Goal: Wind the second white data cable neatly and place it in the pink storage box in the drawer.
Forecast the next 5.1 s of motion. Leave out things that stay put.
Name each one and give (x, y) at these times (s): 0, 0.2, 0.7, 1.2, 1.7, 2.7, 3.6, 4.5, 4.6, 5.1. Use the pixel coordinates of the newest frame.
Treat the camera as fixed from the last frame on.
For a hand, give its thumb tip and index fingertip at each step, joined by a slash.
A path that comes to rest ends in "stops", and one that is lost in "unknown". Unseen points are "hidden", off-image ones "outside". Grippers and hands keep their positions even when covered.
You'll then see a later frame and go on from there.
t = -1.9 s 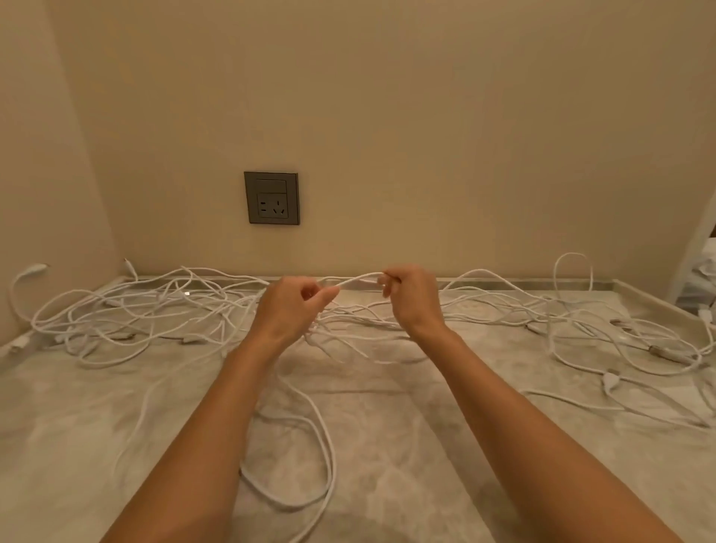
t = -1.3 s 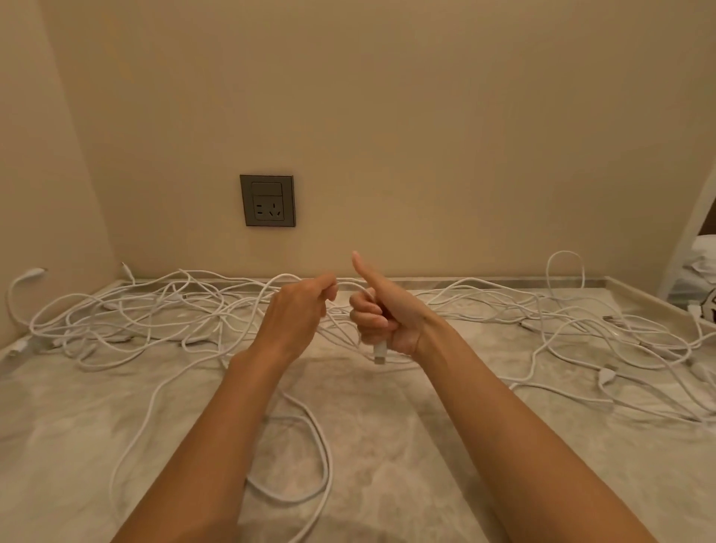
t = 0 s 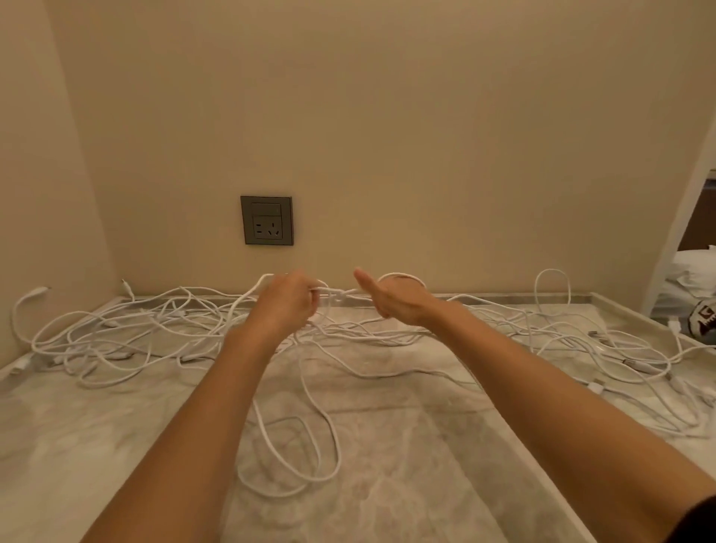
white data cable: (338, 291) (334, 290) (331, 303) (353, 286) (352, 269) (355, 292) (328, 290) (354, 296) stops
left hand: (299, 293)/(314, 311) (296, 289)/(313, 300) (268, 304)/(271, 315) (352, 310)/(356, 309) (341, 276)/(338, 292) (335, 313)/(346, 323) (313, 293)/(317, 295) (332, 304)/(338, 310) (330, 298)/(333, 307) (333, 295)/(325, 305)
right hand: (353, 267)/(387, 311) (347, 262)/(386, 308) (347, 318)/(401, 321) (356, 269)/(369, 274) (357, 264)/(373, 261) (368, 283)/(388, 287) (329, 292)/(379, 328) (356, 253)/(371, 297) (352, 256)/(370, 299) (353, 261)/(373, 333)

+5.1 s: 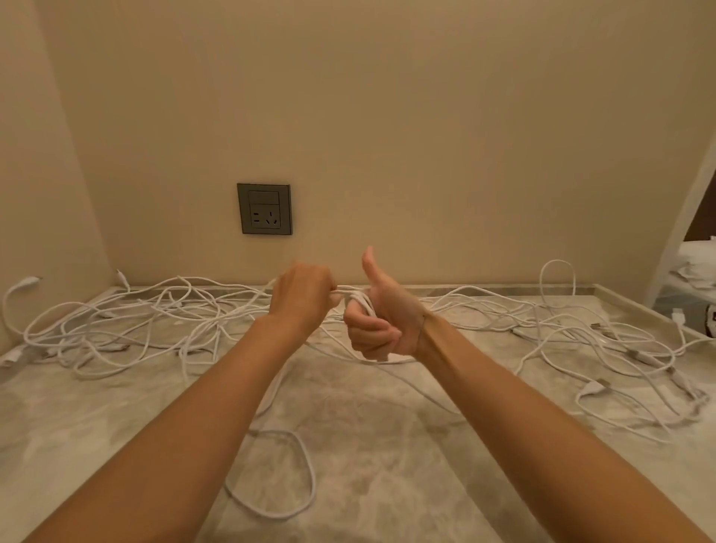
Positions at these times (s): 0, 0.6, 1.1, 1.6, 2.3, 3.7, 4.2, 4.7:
white data cable: (351, 290) (359, 281) (352, 294) (342, 274) (359, 293) (358, 348) (374, 314) (377, 316)
left hand: (333, 286)/(324, 297) (333, 308)/(339, 320) (302, 305)/(314, 315) (297, 250)/(302, 272) (361, 291)/(383, 303) (354, 307)/(362, 321) (354, 337)/(356, 354) (370, 320)/(367, 334)
right hand: (353, 252)/(374, 326) (435, 237)/(380, 228) (356, 235)/(384, 280) (344, 243)/(364, 320) unknown

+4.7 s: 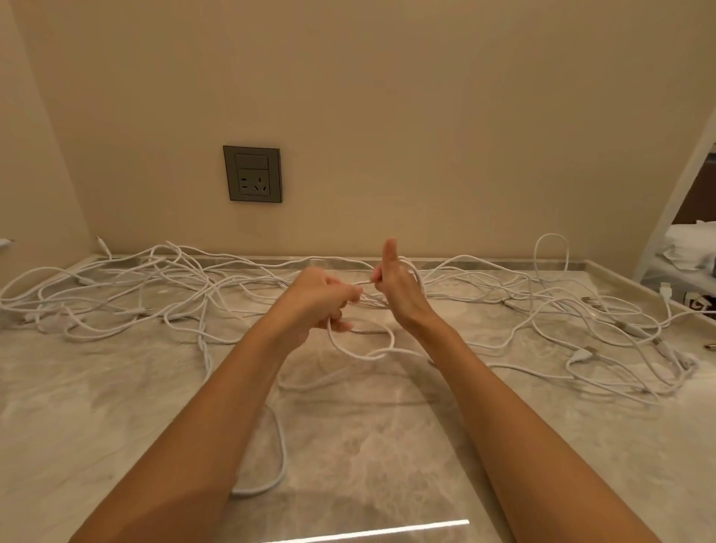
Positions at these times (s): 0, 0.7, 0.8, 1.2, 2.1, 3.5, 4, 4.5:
white data cable: (369, 283) (369, 274) (370, 277) (394, 277) (395, 254) (400, 222) (370, 256) (359, 227)
left hand: (362, 287)/(359, 300) (353, 270)/(349, 274) (337, 291)/(352, 279) (347, 328)/(365, 330) (359, 232)/(360, 229) (322, 262)/(325, 274) (323, 222)/(314, 240) (329, 267)/(319, 292)
right hand: (389, 236)/(376, 283) (394, 227)/(389, 286) (410, 224)/(398, 281) (456, 230)/(415, 252) (396, 191)/(382, 268) (385, 176)/(359, 230) (348, 181)/(364, 263) (434, 179)/(384, 195)

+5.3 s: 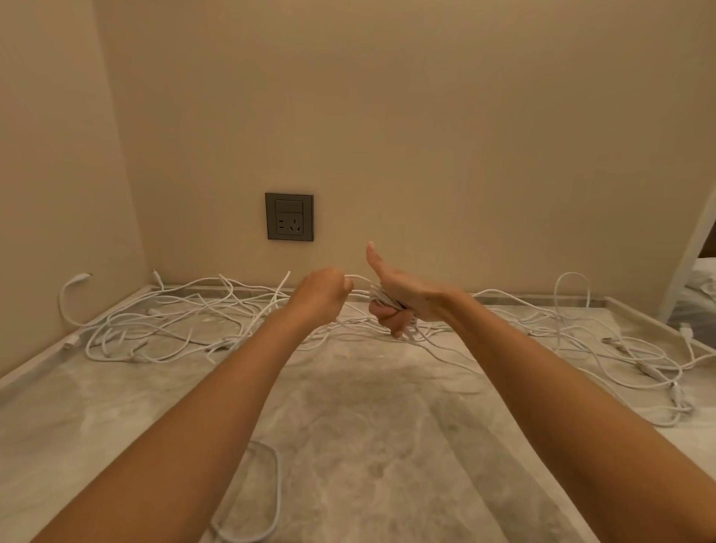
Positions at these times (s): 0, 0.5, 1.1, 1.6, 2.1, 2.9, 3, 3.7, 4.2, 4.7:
white data cable: (387, 300) (396, 289) (336, 332) (316, 327) (335, 321) (335, 327) (330, 322) (375, 310) (339, 326) (316, 330)
left hand: (337, 277)/(337, 295) (280, 266)/(285, 271) (312, 246)/(320, 260) (302, 272)/(294, 309) (319, 287)/(315, 315) (324, 292)/(321, 311) (316, 288)/(314, 307) (355, 331)/(343, 336) (341, 292)/(338, 304) (324, 292)/(325, 315)
right hand: (367, 243)/(393, 304) (408, 236)/(404, 262) (334, 251)/(341, 303) (331, 259)/(319, 306) (334, 253)/(309, 297) (343, 301)/(342, 328) (340, 300)/(341, 326) (393, 294)/(382, 313) (339, 311)/(342, 332) (328, 317)/(313, 330)

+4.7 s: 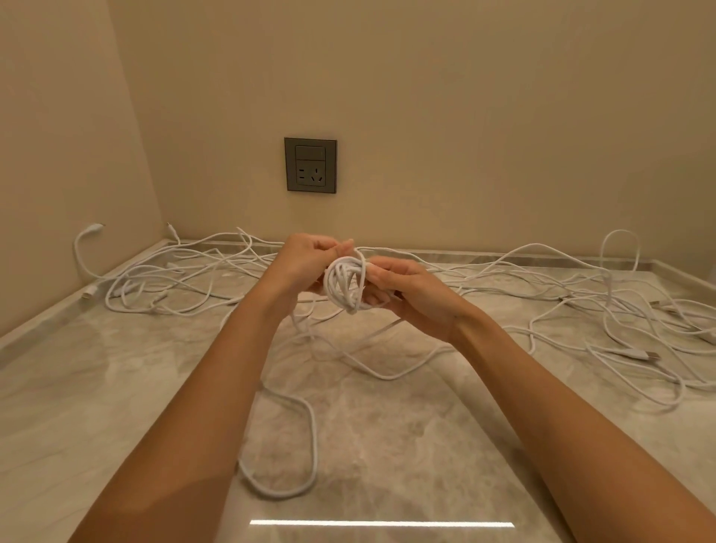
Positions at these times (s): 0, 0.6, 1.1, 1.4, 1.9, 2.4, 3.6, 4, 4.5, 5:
white data cable: (347, 282) (397, 258) (358, 295) (353, 280) (389, 261) (369, 284) (382, 288) (382, 287) (374, 289) (380, 285)
left hand: (354, 242)/(355, 266) (380, 280)/(366, 289) (370, 245)/(362, 243) (359, 242)/(355, 262) (376, 258)/(398, 278) (345, 301)/(368, 292) (386, 295)/(371, 284) (388, 297)/(379, 280) (370, 303)/(380, 277) (378, 298)/(398, 280)
right hand: (361, 268)/(344, 281) (416, 243)/(409, 266) (369, 276)/(377, 296) (367, 259)/(349, 285) (402, 242)/(417, 275) (376, 272)/(362, 292) (386, 275)/(372, 282) (383, 275)/(366, 275) (378, 272)/(366, 284) (387, 270)/(371, 276)

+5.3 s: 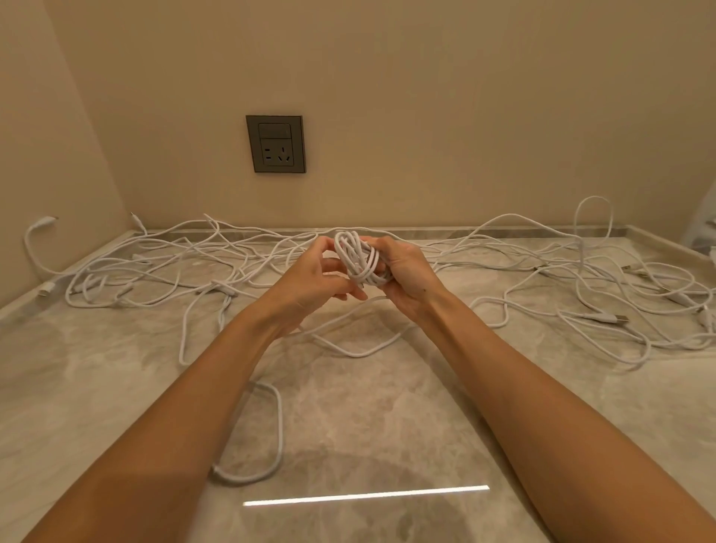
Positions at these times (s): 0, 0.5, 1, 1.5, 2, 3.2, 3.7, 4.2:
white data cable: (358, 259) (343, 259) (334, 271) (349, 257) (480, 335) outside outside outside
left hand: (356, 288)/(356, 254) (346, 291)/(359, 274) (322, 258)/(321, 272) (336, 245)/(342, 244) (468, 318)/(476, 322) outside outside outside
right hand: (362, 245)/(350, 250) (359, 243)/(344, 244) (349, 250)/(335, 254) (360, 252)/(346, 239) (486, 326)/(471, 313) outside outside outside

